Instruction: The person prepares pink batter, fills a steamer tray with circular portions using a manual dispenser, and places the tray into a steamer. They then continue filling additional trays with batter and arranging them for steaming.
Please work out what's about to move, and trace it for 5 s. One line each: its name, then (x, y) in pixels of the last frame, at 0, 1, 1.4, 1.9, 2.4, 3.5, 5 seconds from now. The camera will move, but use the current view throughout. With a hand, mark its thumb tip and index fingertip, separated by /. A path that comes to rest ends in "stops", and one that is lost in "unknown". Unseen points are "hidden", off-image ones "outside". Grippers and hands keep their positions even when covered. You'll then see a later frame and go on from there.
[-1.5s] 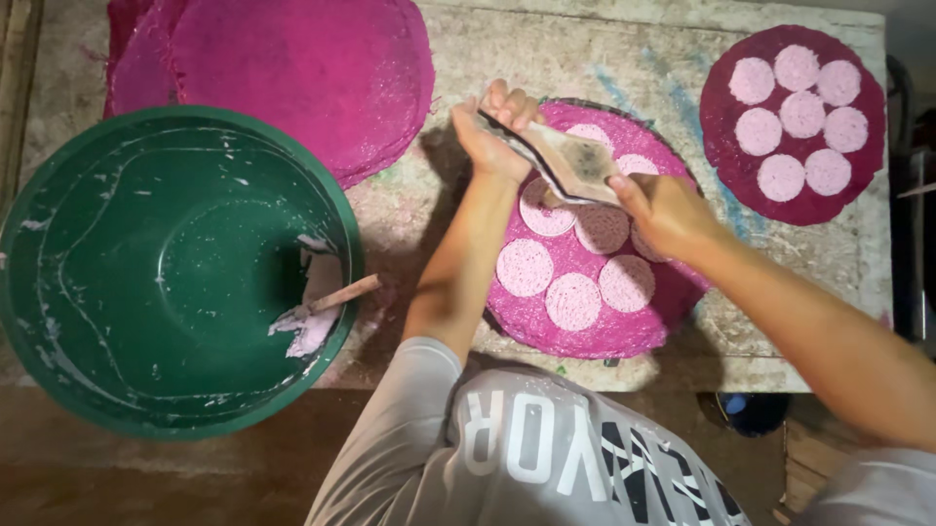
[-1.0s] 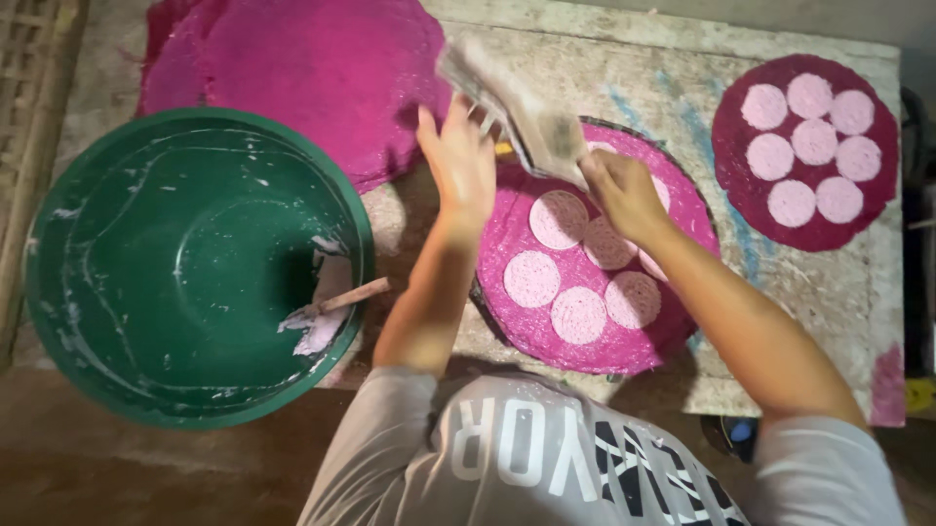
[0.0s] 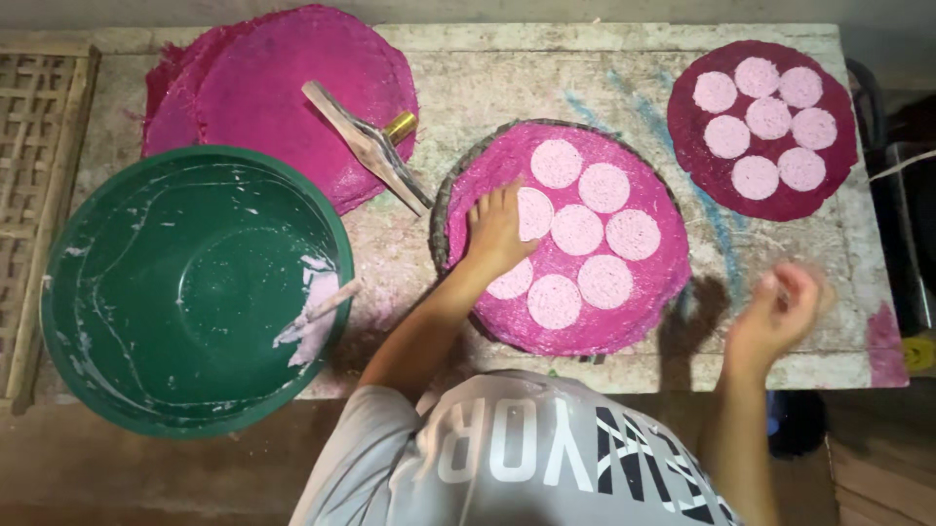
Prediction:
wooden batter press with brass cylinder: (371, 143) (371, 143) (371, 143) (371, 143) (371, 143) (371, 143) (348, 143)
bright pink mat with eight batter rounds: (570, 238) (570, 238) (555, 241) (557, 243) (597, 233) (786, 242) (731, 254)
white ring mold: hidden hidden hidden hidden hidden (445, 329) (426, 331)
left hand: (540, 243)/(517, 176) (461, 254)/(444, 225) (455, 233)/(445, 224) (463, 245)/(450, 226) (518, 229)/(523, 198) (563, 207)/(564, 183) (402, 332)/(396, 328)
right hand: (764, 274)/(775, 268) (676, 242)/(681, 243) (658, 218)/(667, 207) (659, 207)/(670, 203) (739, 203)/(740, 190) (742, 271)/(732, 260) (374, 187)/(377, 127)

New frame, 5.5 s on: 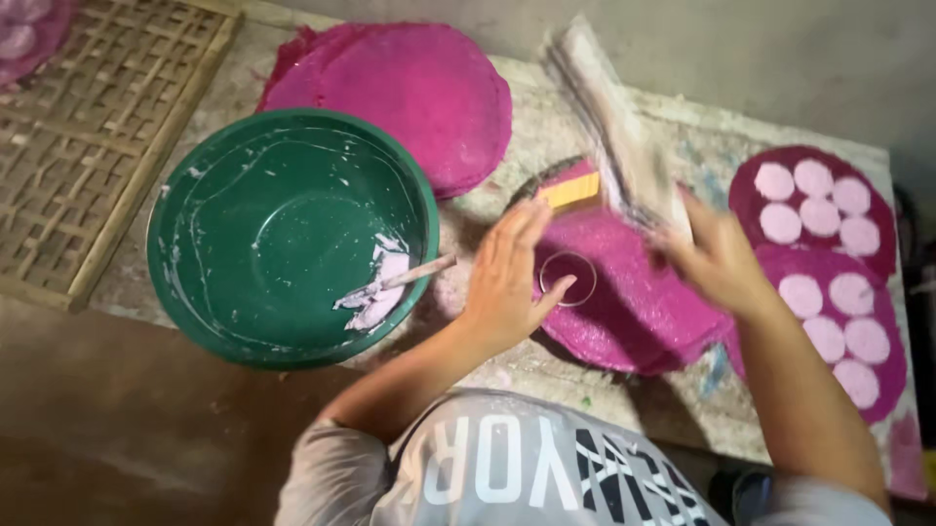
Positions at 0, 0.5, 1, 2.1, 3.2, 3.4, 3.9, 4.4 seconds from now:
wooden batter press with brass cylinder: (617, 153) (446, 400) (175, 375) (245, 322) (277, 293) (193, 262) (210, 233) (260, 249)
batter-coated spatula with wooden handle: (396, 281) (396, 281) (396, 281) (405, 312) (291, 287) (280, 248) (287, 229) (301, 250)
left hand: (564, 284)/(551, 231) (471, 404)/(484, 382) (232, 399)/(261, 387) (255, 295)/(206, 278) (282, 300)/(274, 267) (227, 262)/(214, 241) (215, 241)/(147, 203) (259, 259)/(219, 215)
right hand: (651, 229)/(643, 212) (523, 426)/(511, 369) (400, 340)/(372, 319) (416, 304)/(412, 296) (305, 296)/(284, 285) (329, 262)/(297, 241) (305, 262)/(292, 240) (292, 253)/(301, 242)

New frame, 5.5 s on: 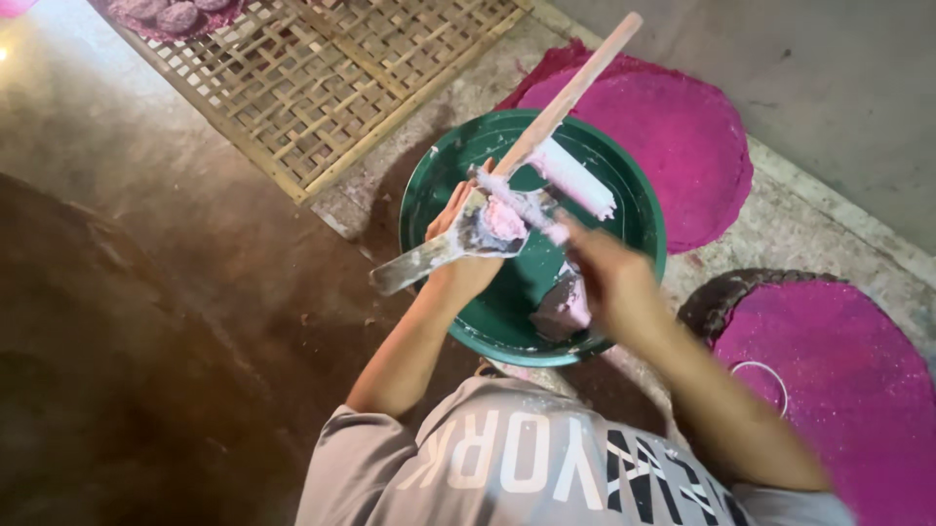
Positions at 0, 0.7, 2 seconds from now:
wooden batter press with brass cylinder: (494, 216) (443, 187) outside
batter-coated spatula with wooden handle: (532, 213) (576, 300) (739, 350)
left hand: (503, 219)/(485, 168) (470, 212)/(456, 178) outside
right hand: (578, 273)/(561, 228) (614, 329)/(593, 297) outside

